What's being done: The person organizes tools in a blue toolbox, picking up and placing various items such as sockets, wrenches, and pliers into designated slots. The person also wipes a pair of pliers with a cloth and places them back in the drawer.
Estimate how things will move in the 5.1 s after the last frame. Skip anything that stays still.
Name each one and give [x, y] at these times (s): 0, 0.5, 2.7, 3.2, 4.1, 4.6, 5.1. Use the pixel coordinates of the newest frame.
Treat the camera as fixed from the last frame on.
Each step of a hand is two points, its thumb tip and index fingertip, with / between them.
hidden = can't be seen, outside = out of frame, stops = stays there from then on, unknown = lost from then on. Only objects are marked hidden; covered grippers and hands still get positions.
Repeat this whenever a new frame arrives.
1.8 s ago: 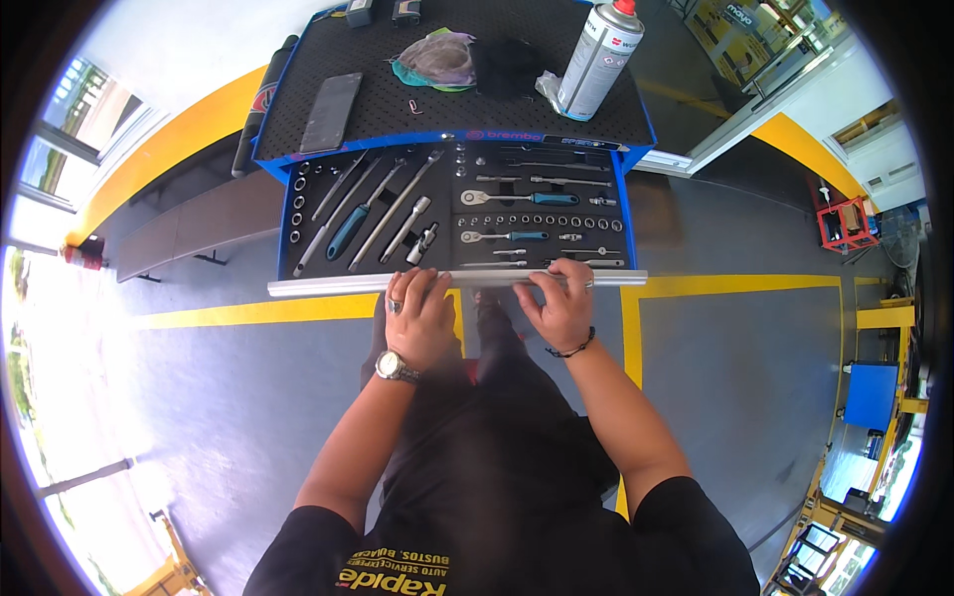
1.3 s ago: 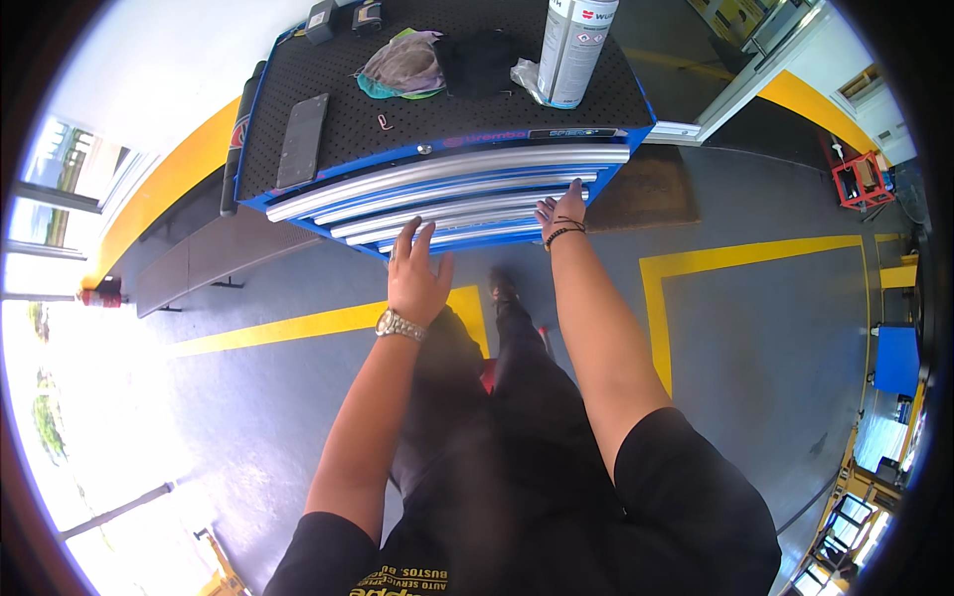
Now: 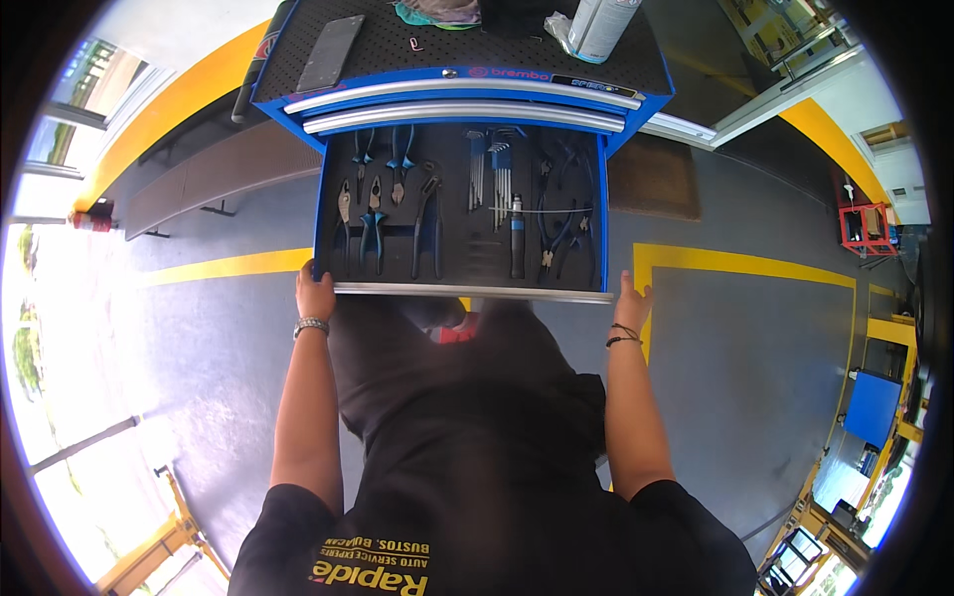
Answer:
left hand: [327, 270]/[310, 258] [335, 257]/[318, 242] [415, 288]/[418, 260] [473, 253]/[469, 226] [470, 249]/[462, 225] [466, 247]/[467, 217] [472, 238]/[486, 212]
right hand: [623, 267]/[648, 286] [589, 262]/[615, 252] [583, 279]/[615, 274] [582, 277]/[615, 273] [572, 276]/[600, 253] [516, 269]/[537, 263] [526, 268]/[542, 262]

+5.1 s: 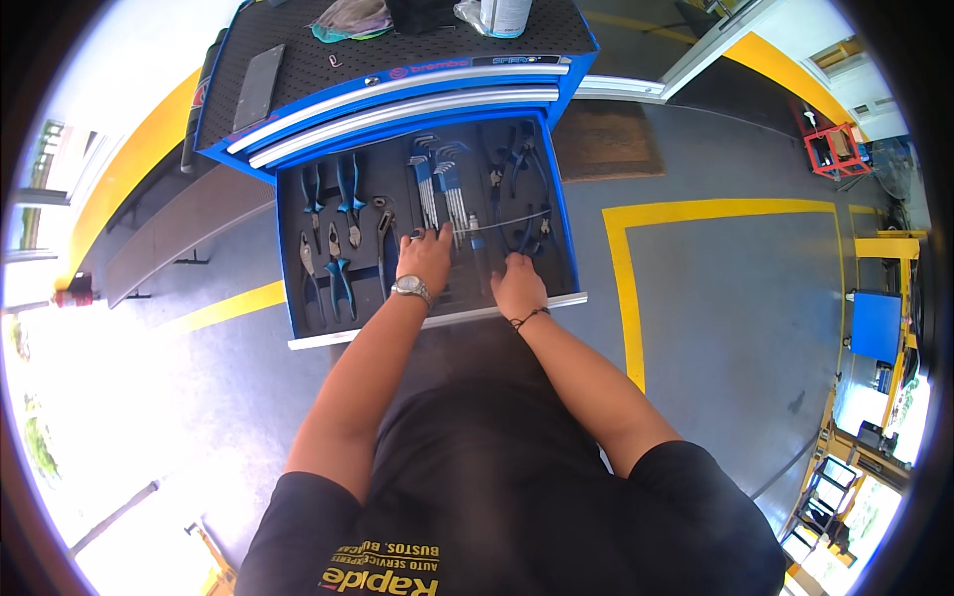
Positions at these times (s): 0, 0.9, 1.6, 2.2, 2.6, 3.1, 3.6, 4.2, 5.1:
foam tray of hex keys: [452, 215] [452, 215] [452, 215] [442, 211] [445, 215] [456, 219] [452, 217] [443, 248] [334, 286]
white cable tie: [511, 221] [511, 221] [511, 221] [511, 221] [511, 221] [511, 221] [511, 221] [511, 221] [479, 208]
left hand: [437, 255]/[444, 226] [421, 292]/[413, 281] [423, 304]/[416, 297] [419, 312]/[421, 277] [428, 292]/[426, 272] [444, 280]/[434, 259] [431, 275]/[429, 258] [415, 264]/[425, 258] [307, 304]/[308, 294]
right hand: [495, 272]/[510, 263] [474, 276]/[477, 255] [433, 249]/[421, 239] [449, 255]/[433, 240] [450, 250]/[435, 235] [499, 259]/[509, 242] [482, 215]/[476, 228] [482, 272]/[478, 273] [514, 225]/[517, 220]

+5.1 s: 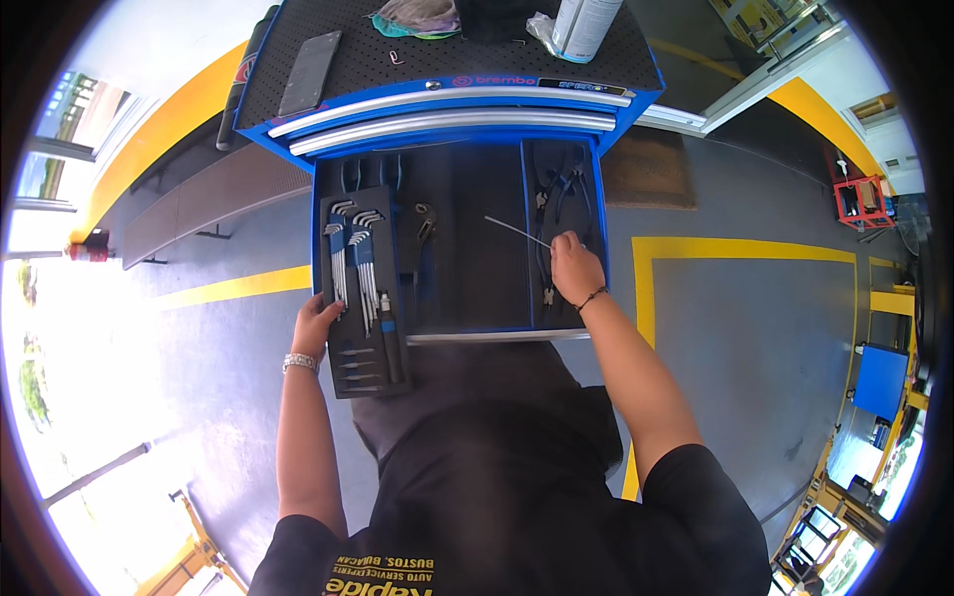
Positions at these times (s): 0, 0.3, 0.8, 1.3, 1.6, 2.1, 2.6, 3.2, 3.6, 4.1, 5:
foam tray of snap-ring pliers: [562, 228] [562, 228] [562, 228] [562, 228] [562, 228] [562, 228] [562, 228] [560, 220] [563, 223] [544, 221] [495, 227]
white cable tie: [522, 232] [504, 291] [512, 278] [544, 254] [521, 220] [463, 150] [397, 36] stops
white cable tie: hidden [433, 142] [451, 156] [478, 169] [509, 222] [464, 156] [384, 40] stops
left hand: [336, 304]/[337, 293] [393, 234]/[385, 220] [426, 163]/[426, 160] [469, 181]/[467, 176] [513, 234]/[511, 230] [460, 144]/[455, 136] [388, 94]/[376, 83] [540, 284]/[518, 255] [544, 293]/[526, 256] [521, 285]/[497, 244] [468, 321]/[462, 277]
right hand: [552, 252]/[556, 248] [539, 283]/[539, 273] [537, 290]/[537, 285] [548, 280]/[548, 275] [535, 266]/[533, 257] [536, 283]/[538, 279] [537, 294]/[541, 289] [562, 299]/[575, 276] [560, 303]/[573, 279] [559, 287]/[579, 265] [514, 277]/[537, 263]

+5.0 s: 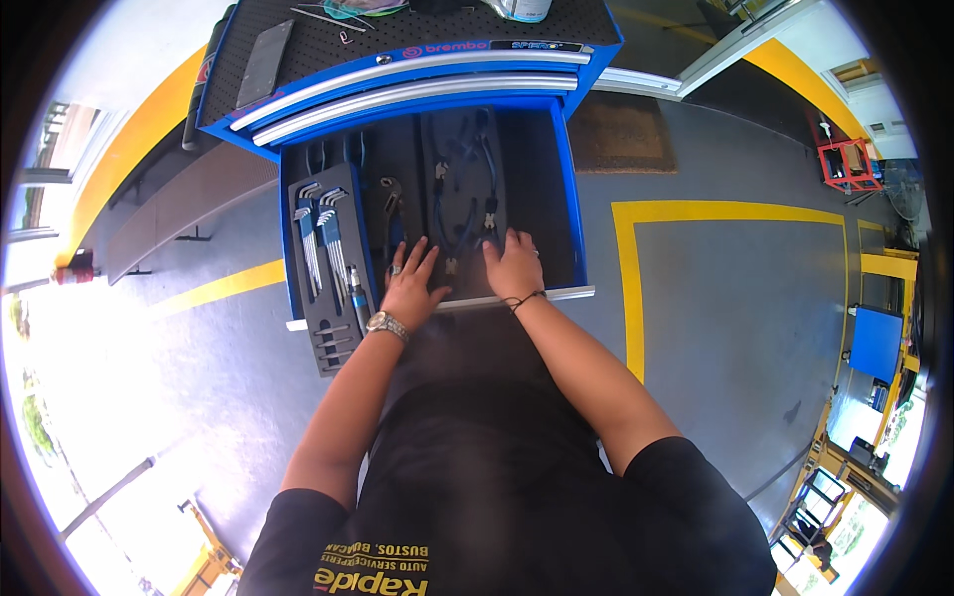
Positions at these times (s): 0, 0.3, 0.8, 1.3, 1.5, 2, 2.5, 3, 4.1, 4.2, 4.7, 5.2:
foam tray of snap-ring pliers: [464, 197] [461, 199] [458, 201] [456, 201] [455, 202] [454, 199] [452, 196] [454, 194] [455, 192] [454, 193] [442, 205] [442, 205]
left hand: [444, 294]/[433, 250] [445, 296]/[431, 251] [449, 299]/[433, 251] [441, 299]/[425, 257] [425, 288]/[422, 223] [425, 299]/[426, 218] [427, 291]/[429, 215] [412, 210]/[415, 139] [422, 287]/[426, 207] [425, 292]/[429, 211] [395, 287]/[352, 240] [351, 314]/[301, 309]
right hand: [487, 245]/[509, 230] [491, 242]/[507, 227] [486, 170]/[497, 167] [502, 246]/[506, 231] [507, 274]/[507, 243] [502, 263]/[508, 235] [486, 207]/[500, 179] [485, 217]/[501, 183] [504, 285]/[507, 255] [504, 282]/[507, 253] [504, 266]/[514, 265] [512, 258]/[516, 258]

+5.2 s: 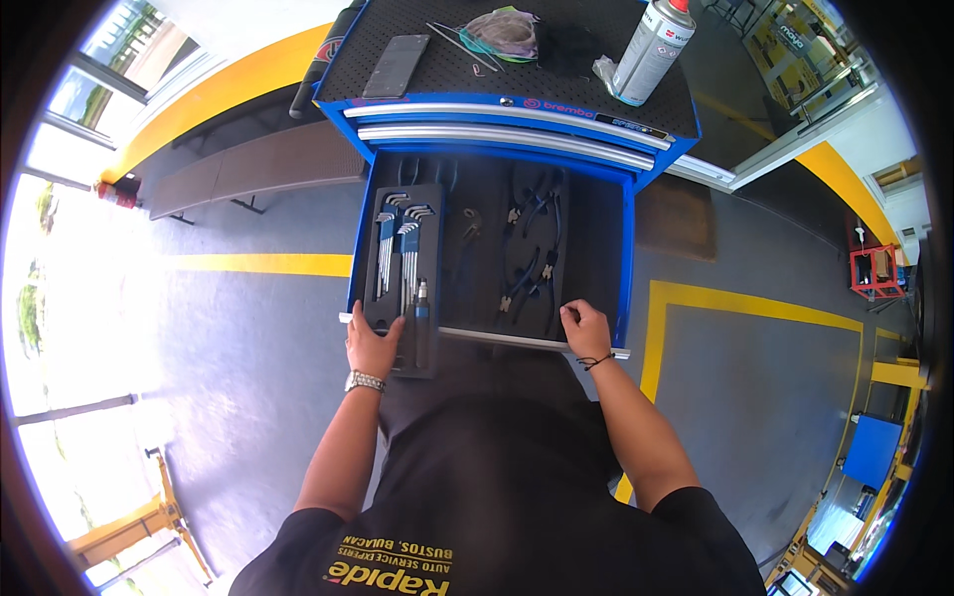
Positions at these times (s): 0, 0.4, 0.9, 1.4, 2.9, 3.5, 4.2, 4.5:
foam tray of hex keys: [402, 277] [423, 273] [454, 271] [568, 270] [483, 269] [532, 248] [598, 261] [604, 257]
left hand: [404, 321]/[355, 303] [424, 339]/[415, 326] [458, 341]/[445, 318] [540, 336]/[527, 313] [383, 267]/[387, 265] [462, 236]/[457, 219] [575, 249]/[560, 230] [567, 310]/[553, 263]
right hand: [563, 308]/[565, 310] [489, 321]/[496, 311] [470, 293]/[482, 294] [567, 304]/[578, 298] [532, 297]/[551, 265] [598, 295]/[617, 295] [628, 328]/[626, 336] [594, 347]/[626, 316]

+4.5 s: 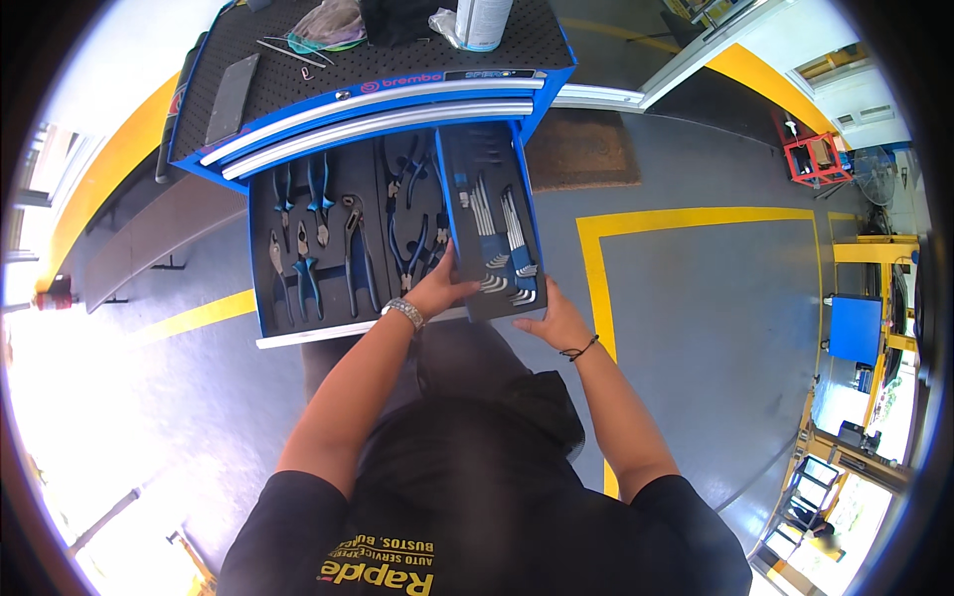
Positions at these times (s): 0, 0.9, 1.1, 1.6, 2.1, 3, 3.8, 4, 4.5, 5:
foam tray of hex keys: [493, 222] [495, 226] [490, 225] [487, 223] [481, 230] [396, 255] [494, 235] [490, 232] [504, 233] [503, 235]
left hand: [478, 284]/[453, 238] [475, 317]/[451, 258] [473, 317]/[447, 259] [470, 316]/[446, 256] [458, 308]/[456, 284] [308, 313]/[302, 282] [473, 215]/[463, 202] [466, 280]/[444, 245] [471, 290]/[460, 258] [479, 293]/[476, 247]
right hand: [518, 313]/[544, 271] [516, 316]/[543, 285] [519, 314]/[541, 282] [529, 292]/[539, 282] [511, 301]/[504, 309] [477, 209]/[496, 218] [516, 326]/[516, 316] [501, 322]/[506, 312] [521, 320]/[529, 307] [525, 322]/[520, 310]

